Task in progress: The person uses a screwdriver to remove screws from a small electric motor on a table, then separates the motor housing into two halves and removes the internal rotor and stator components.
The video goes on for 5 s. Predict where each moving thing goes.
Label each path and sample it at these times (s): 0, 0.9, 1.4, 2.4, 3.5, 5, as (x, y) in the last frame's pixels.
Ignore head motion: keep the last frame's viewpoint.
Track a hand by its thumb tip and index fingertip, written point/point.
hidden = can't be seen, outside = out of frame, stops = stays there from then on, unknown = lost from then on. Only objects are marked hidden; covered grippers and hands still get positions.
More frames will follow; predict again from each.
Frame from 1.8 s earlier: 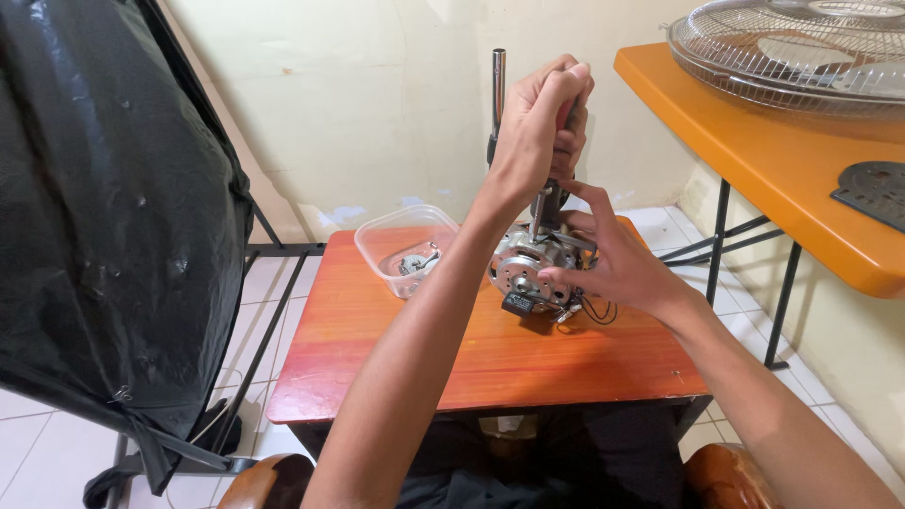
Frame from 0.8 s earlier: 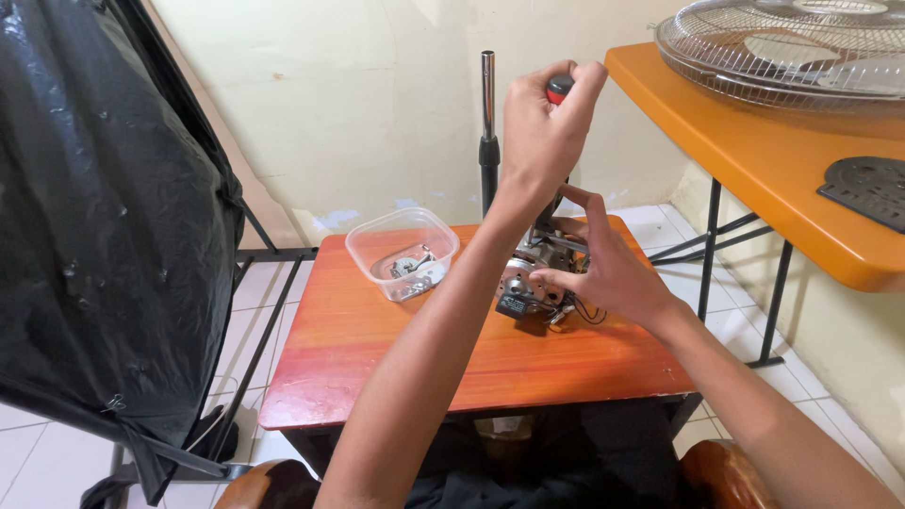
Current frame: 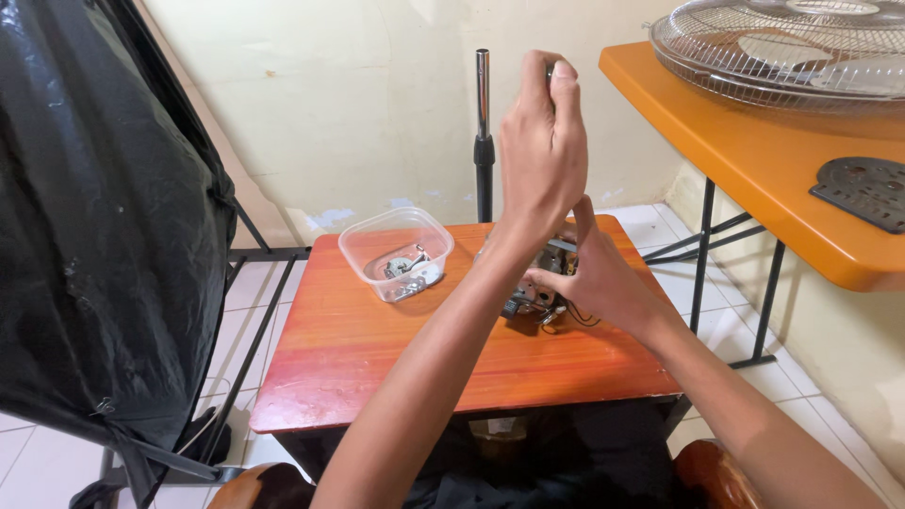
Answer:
red and black screwdriver: hidden (530, 160) (537, 160) (544, 163) (550, 166) (560, 150)
left hand: (563, 62)/(567, 70) (549, 90)/(553, 79) (549, 90)/(560, 60) (565, 105)/(573, 68) (577, 104)/(593, 65) (587, 132)/(570, 79)
right hand: (520, 279)/(558, 188) (526, 278)/(538, 187) (526, 280)/(543, 205) (530, 284)/(535, 237) (528, 281)/(536, 237) (528, 254)/(533, 239)

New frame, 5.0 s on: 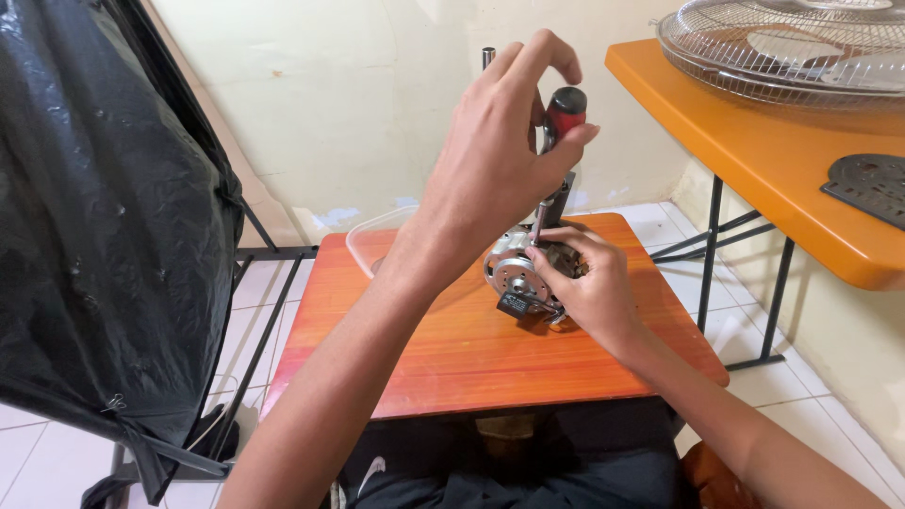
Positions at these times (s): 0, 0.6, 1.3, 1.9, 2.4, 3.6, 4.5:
red and black screwdriver: (560, 148) (543, 158) (531, 167) (528, 173) (528, 175) (521, 178) (480, 190)
left hand: (587, 130)/(570, 77) (582, 133)/(549, 86) (557, 127)/(558, 79) (573, 145)/(504, 117) (564, 147)/(518, 117) (554, 146)/(491, 131) (483, 137)/(455, 142)

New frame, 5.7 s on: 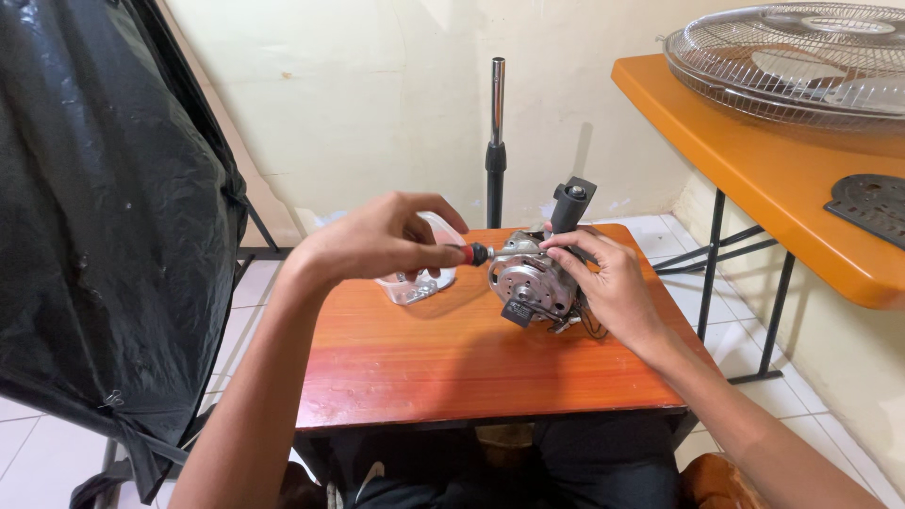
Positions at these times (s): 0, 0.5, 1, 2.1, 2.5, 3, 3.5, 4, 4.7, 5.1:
red and black screwdriver: (472, 254) (478, 274) (486, 232) (513, 243) (511, 243) (487, 237) (382, 232) (419, 234) (498, 223) (507, 223)
motor body with copper stator: (536, 280) (536, 280) (532, 275) (540, 277) (540, 276) (531, 273) (530, 271) (530, 271) (529, 263) (535, 263)
silver motor cover with rotor and shaft: hidden hidden hidden hidden hidden hidden hidden (544, 237) (548, 240) (559, 247)
black plastic fan neck bracket: (570, 205) (578, 203) (603, 191) (607, 267) (608, 267) (596, 273) (596, 273) (596, 273) hidden hidden
small round silver oscillation motor: hidden hidden (597, 286) (613, 307) (608, 301) stops
left hand: (465, 260)/(453, 240) (493, 271)/(488, 277) (526, 259)/(514, 223) (540, 252)/(533, 248) (539, 248)/(533, 243) (516, 234)/(514, 226) (407, 233)/(404, 227) (449, 227)/(441, 230) (545, 293)/(495, 218) (552, 293)/(504, 215)
right hand: (554, 254)/(547, 244) (556, 247)/(549, 240) (592, 228)/(575, 223) (608, 254)/(610, 252) (611, 246)/(614, 250) (553, 230)/(539, 219) (439, 243)/(433, 236) (548, 200)/(544, 198) (568, 245)/(554, 250) (569, 284)/(564, 250)

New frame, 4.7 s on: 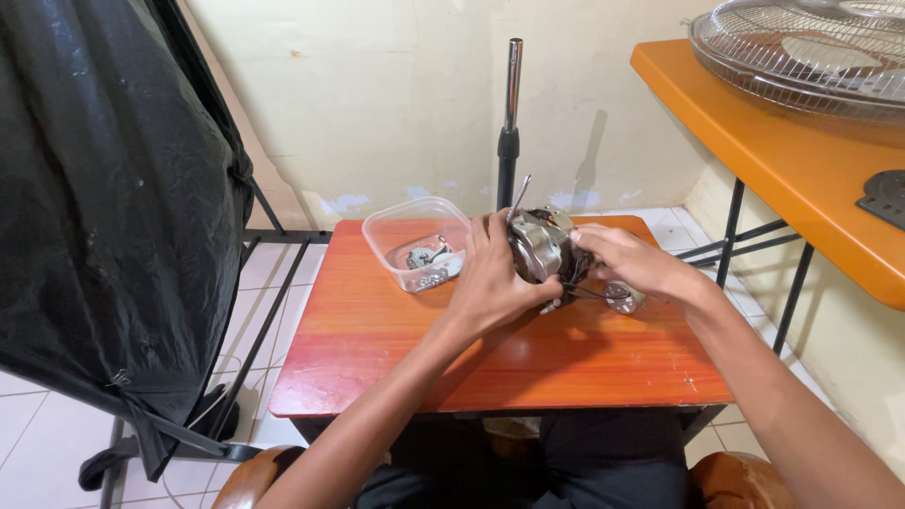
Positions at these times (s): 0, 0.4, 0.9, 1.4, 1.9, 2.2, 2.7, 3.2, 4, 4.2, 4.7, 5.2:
red and black screwdriver: (512, 212) (521, 212) (527, 218) (535, 232) (529, 224) (525, 224) (519, 221) (519, 220) (519, 220) (515, 222) (486, 221) (483, 231)
motor body with copper stator: (542, 253) (549, 254) (549, 259) (552, 263) (546, 260) (545, 260) (539, 258) (538, 259) (541, 256) (541, 253) (532, 259) (545, 278)
silver motor cover with rotor and shaft: (561, 230) (573, 238) (575, 244) (580, 248) (576, 244) (575, 244) (565, 247) (565, 247) (569, 241) (566, 236) (545, 224) (539, 238)
left hand: (559, 284)/(509, 207) (567, 284)/(519, 204) (561, 294)/(525, 220) (560, 307)/(541, 219) (555, 305)/(533, 210) (555, 303)/(524, 220) (561, 305)/(529, 205) (562, 301)/(524, 217) (560, 296)/(525, 207) (560, 292)/(522, 205) (540, 263)/(505, 225) (532, 233)/(512, 220)
right hand: (582, 236)/(566, 241) (582, 276)/(576, 241) (583, 292)/(542, 217) (579, 311)/(522, 207) (583, 302)/(531, 220) (580, 300)/(531, 216) (568, 305)/(527, 216) (570, 310)/(530, 219) (576, 298)/(534, 213) (583, 284)/(555, 207) (555, 293)/(564, 219) (592, 290)/(557, 217)

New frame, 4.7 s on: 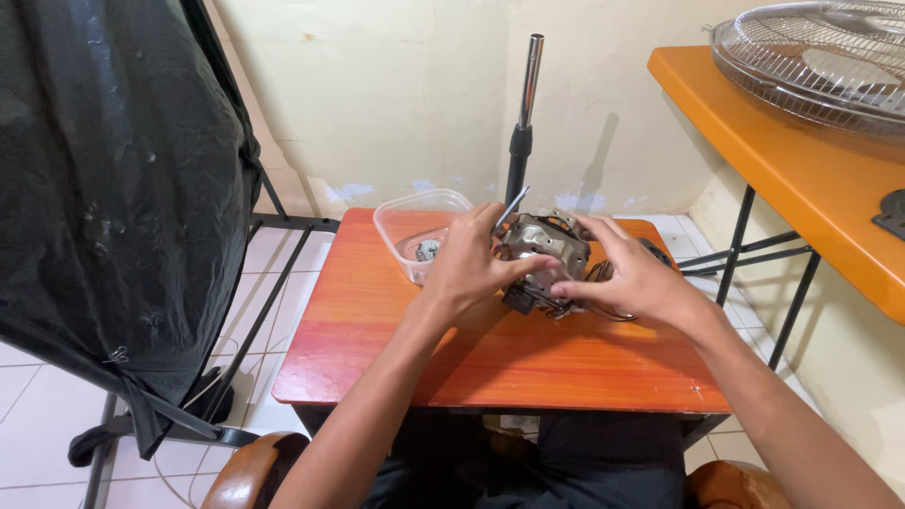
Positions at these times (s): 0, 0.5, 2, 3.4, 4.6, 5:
red and black screwdriver: (502, 219) (496, 229) (479, 262) (488, 297) stops
motor body with copper stator: (544, 260) (557, 280) (577, 296) (592, 295) (585, 287) (585, 287)
silver motor cover with rotor and shaft: (559, 226) (552, 240) (581, 263) (595, 262) (590, 214) (576, 195)
left hand: (553, 264)/(519, 225) (547, 234)/(526, 220) (500, 238)/(500, 220) (605, 308)/(585, 221) (614, 248)/(569, 172) (550, 179)/(568, 188)
right hand: (564, 296)/(577, 222) (601, 295)/(571, 220) (572, 316)/(631, 256) (580, 313)/(641, 221) (582, 318)/(611, 246) (582, 325)/(612, 241)

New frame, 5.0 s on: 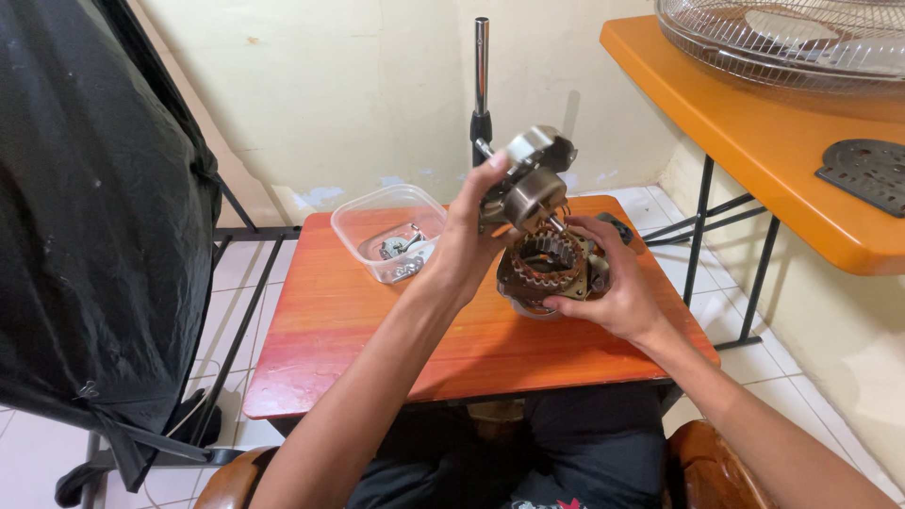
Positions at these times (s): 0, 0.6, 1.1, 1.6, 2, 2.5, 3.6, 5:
silver motor cover with rotor and shaft: (526, 178) (495, 179) (403, 187) (401, 203) (421, 201) (355, 176) (349, 194) (371, 234)
left hand: (494, 165)/(521, 171) (524, 214)/(474, 138) (434, 212)/(380, 158) (431, 222)/(375, 177) (440, 216)/(391, 175) (368, 177)/(325, 166) (379, 204)/(316, 182) (391, 218)/(360, 218)

